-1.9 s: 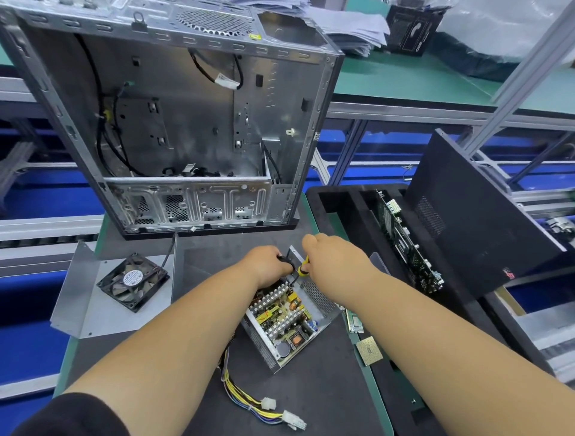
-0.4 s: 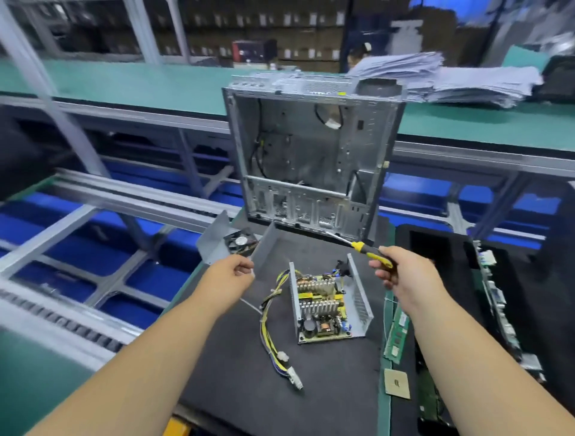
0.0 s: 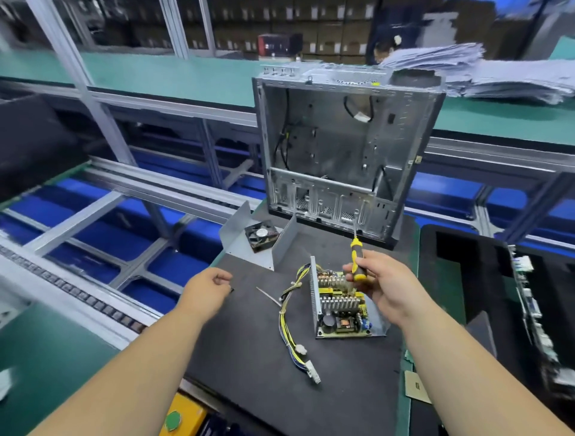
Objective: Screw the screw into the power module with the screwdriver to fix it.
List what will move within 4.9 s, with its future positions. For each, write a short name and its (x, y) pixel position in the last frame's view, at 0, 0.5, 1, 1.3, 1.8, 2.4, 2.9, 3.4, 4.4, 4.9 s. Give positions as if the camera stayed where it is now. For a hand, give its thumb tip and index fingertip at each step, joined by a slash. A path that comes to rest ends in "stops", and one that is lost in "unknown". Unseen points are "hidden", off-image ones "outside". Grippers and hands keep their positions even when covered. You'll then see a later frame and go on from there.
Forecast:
yellow and black screwdriver: (357, 245) (322, 243) (300, 241) (303, 241) (311, 243) (393, 261) (412, 273) (406, 263) (447, 274) (398, 256)
grey metal power module with cables: (345, 306) (345, 306) (345, 306) (345, 306) (345, 306) (345, 306) (345, 306) (350, 303) (354, 319) (345, 321)
small black screw: hidden hidden hidden hidden hidden (347, 248) (360, 260) (366, 243) (446, 227) (375, 222)
left hand: (226, 285)/(231, 279) (206, 286)/(213, 286) (218, 299)/(211, 294) (215, 290)/(213, 292) (270, 243)/(270, 239) (343, 248)/(348, 249) (354, 262)/(361, 260) (326, 268)/(311, 258) (329, 275)/(349, 277) (323, 276)/(334, 266)
right hand: (355, 260)/(352, 253) (316, 266)/(309, 253) (292, 262)/(289, 250) (292, 262)/(292, 250) (317, 257)/(316, 248) (408, 264)/(405, 266) (428, 271)/(427, 279) (422, 264)/(415, 270) (443, 299)/(435, 291) (386, 267)/(393, 274)

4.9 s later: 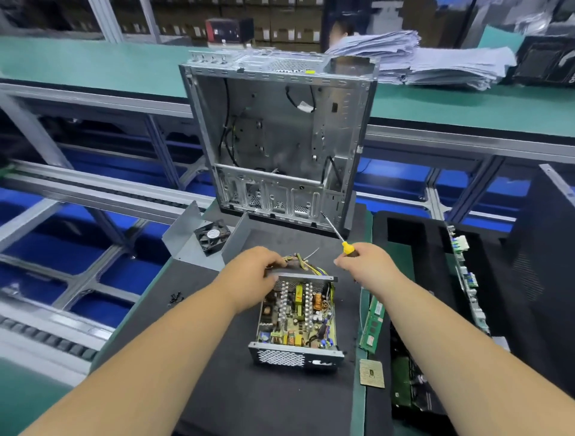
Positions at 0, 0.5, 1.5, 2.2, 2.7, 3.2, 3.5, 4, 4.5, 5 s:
yellow and black screwdriver: (348, 248) (318, 249) (322, 261) (322, 261) (316, 255) (321, 238) (350, 229) (353, 240) stops
grey metal power module with cables: (299, 319) (297, 319) (300, 325) (300, 324) (296, 309) (300, 273) stops
small black screw: (323, 215) (285, 230) hidden (287, 231) (281, 230) hidden hidden hidden hidden hidden
left hand: (275, 275)/(286, 264) (259, 290)/(269, 264) (292, 305)/(282, 266) (276, 352)/(269, 343) (279, 283)/(270, 290) (284, 244)/(294, 244) (289, 229)/(299, 237) (326, 250)/(326, 245) (320, 248)/(329, 243) (311, 241)/(329, 243)
right hand: (336, 260)/(344, 266) (306, 265)/(317, 265) (313, 277)/(323, 274) (310, 276)/(308, 268) (308, 275)/(301, 270) (313, 255)/(306, 255) (343, 237)/(335, 238) (339, 242)/(340, 257) (334, 257)/(337, 256) (334, 259)/(340, 255)

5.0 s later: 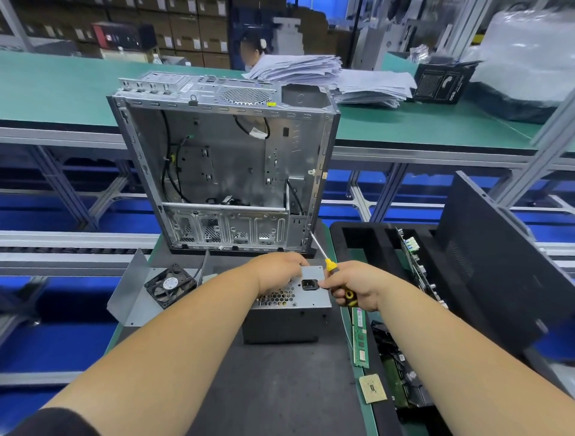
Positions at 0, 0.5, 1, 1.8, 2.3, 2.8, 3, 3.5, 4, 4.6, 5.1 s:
yellow and black screwdriver: (331, 265) (332, 271) (331, 267) (357, 248) (373, 243) (349, 279) (349, 279) (344, 280) (341, 282) stops
grey metal power module with cables: (287, 304) (287, 305) (287, 305) (287, 311) (286, 316) (286, 318) stops
small black screw: hidden hidden hidden (329, 222) (333, 244) (325, 302) (325, 302) (324, 303) (325, 305) (326, 308) (327, 310)
left hand: (294, 274)/(310, 271) (304, 278)/(305, 281) (303, 274)/(304, 278) (302, 285)/(299, 291) (299, 289)/(297, 293) (297, 288)/(299, 295) (298, 288)/(298, 295) (297, 287)/(302, 294) (298, 288)/(303, 295) (299, 294)/(305, 301) (299, 294)/(305, 300)
right hand: (319, 287)/(326, 282) (319, 292)/(323, 288) (317, 287)/(323, 284) (361, 263)/(362, 251) (384, 243)/(393, 239) (352, 275)/(359, 269) (351, 273)/(357, 267) (348, 273)/(350, 268) (342, 277)/(346, 270) (329, 263)/(353, 261) (322, 250)/(327, 234)

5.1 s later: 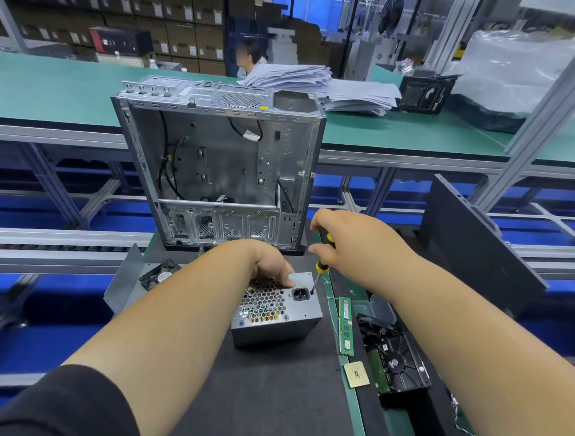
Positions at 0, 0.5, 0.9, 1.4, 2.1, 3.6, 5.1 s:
right hand: (308, 239)/(313, 225) (313, 242)/(312, 216) (323, 246)/(311, 213) (321, 247)/(311, 217) (311, 241)/(321, 231) (312, 243)/(322, 236) (318, 247)/(314, 235)

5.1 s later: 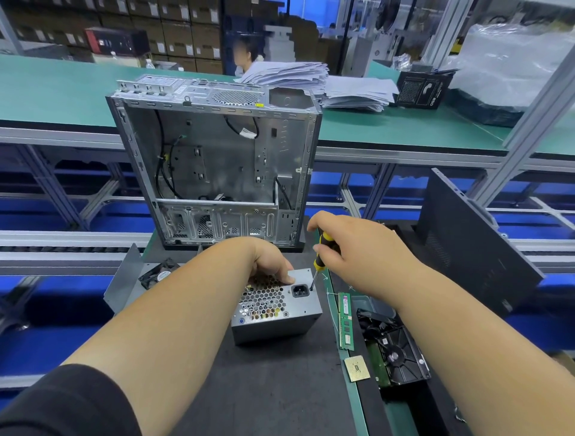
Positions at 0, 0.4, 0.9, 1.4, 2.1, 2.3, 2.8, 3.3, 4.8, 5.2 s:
yellow and black screwdriver: (319, 263) (320, 264) (316, 261) (303, 234) (214, 253) (212, 256) (194, 264) (199, 262) (275, 247) (286, 242)
small black screw: (311, 289) (311, 289) (310, 286) (306, 277) stops
small black screw: hidden hidden hidden hidden hidden hidden hidden hidden (226, 259) (245, 259)
left hand: (287, 280)/(292, 287) (287, 281)/(291, 289) (288, 280)/(292, 287) (277, 253)/(276, 235) (131, 325)/(130, 323) (129, 348)/(128, 349) (134, 376)/(123, 378) (120, 313)/(113, 318) (222, 259)/(229, 255) (240, 263)/(245, 259)
right hand: (316, 243)/(311, 231) (317, 244)/(327, 243) (309, 238)/(328, 237) (321, 229)/(319, 224) (243, 245)/(235, 242) (239, 249)/(230, 245) (221, 256)/(213, 252) (227, 247)/(219, 249) (312, 228)/(298, 234) (317, 231)/(309, 228)

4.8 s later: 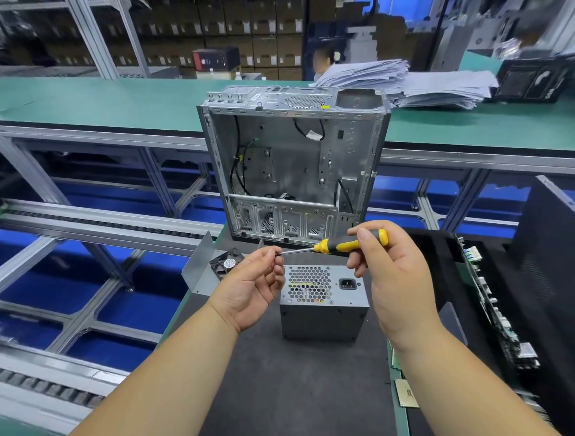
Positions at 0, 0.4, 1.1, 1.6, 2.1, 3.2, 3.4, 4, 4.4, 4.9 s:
yellow and black screwdriver: (323, 246) (335, 243) (360, 245) (348, 249) (341, 248) stops
grey metal power module with cables: (323, 301) (323, 301) (326, 306) (329, 307) stops
small black screw: (279, 253) (297, 256) (338, 273) (336, 279) stops
left hand: (275, 253)/(281, 250) (292, 259)/(297, 256) (327, 285)/(337, 261) (324, 283)/(337, 279) stops
right hand: (363, 231)/(348, 235) (369, 235)/(360, 231) (366, 220)/(377, 230) (346, 227)/(358, 229) (347, 236)/(339, 234) (331, 218)/(332, 213) (327, 219)/(326, 198) (321, 220)/(327, 214) (330, 222)/(322, 201) (330, 221)/(322, 205)

